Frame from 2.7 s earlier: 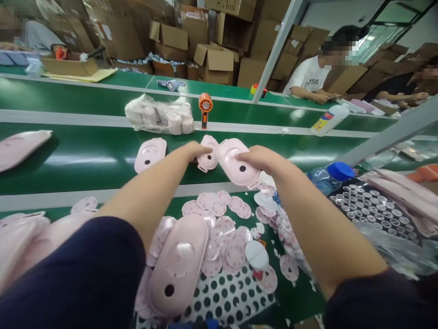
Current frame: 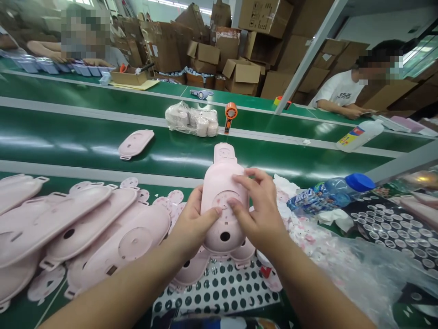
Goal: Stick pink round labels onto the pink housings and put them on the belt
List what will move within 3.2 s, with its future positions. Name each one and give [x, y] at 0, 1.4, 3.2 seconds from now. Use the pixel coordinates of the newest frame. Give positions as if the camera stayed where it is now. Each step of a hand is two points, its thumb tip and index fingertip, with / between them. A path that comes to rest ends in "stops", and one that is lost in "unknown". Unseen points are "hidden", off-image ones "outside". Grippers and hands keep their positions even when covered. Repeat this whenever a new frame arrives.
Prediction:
pink oval housing: [224, 207] [195, 160] [195, 160]
pink oval housing: [136, 143] [159, 144] [186, 326]
left hand: [221, 204]/[214, 186] [160, 143]/[155, 144] [208, 270]/[201, 223]
right hand: [234, 200]/[230, 185] [272, 205]/[266, 207] [222, 256]/[234, 205]

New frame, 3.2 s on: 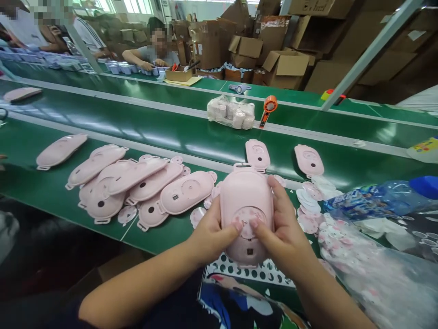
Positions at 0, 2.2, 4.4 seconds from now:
pink oval housing: [246, 215] [293, 239] hidden
left hand: [243, 220]/[237, 190] [188, 188]/[190, 179] [163, 207]/[155, 181]
right hand: [254, 217]/[270, 178] [309, 225]/[309, 216] unknown

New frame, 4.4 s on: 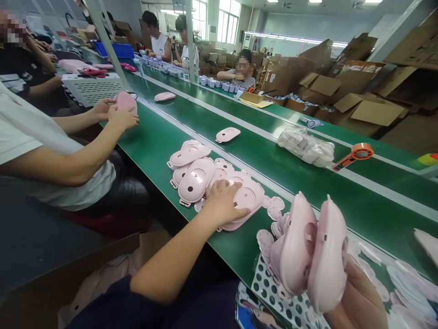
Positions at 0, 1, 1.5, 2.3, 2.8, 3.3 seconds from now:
pink oval housing: hidden [364, 272] [249, 178] [240, 171] [234, 176] [245, 197]
pink oval housing with square hole: hidden [324, 254] [234, 189] [227, 185] [220, 185] hidden
pink oval housing: [241, 203] [260, 202] [222, 175] hidden hidden hidden
pink oval housing: [196, 180] [196, 180] [196, 180] [186, 182] [188, 173] [186, 178]
left hand: [249, 212]/[240, 184] [252, 216]/[244, 190] [231, 197]/[230, 188] [185, 178]/[183, 173] [200, 180]/[195, 165] [239, 200]/[237, 180]

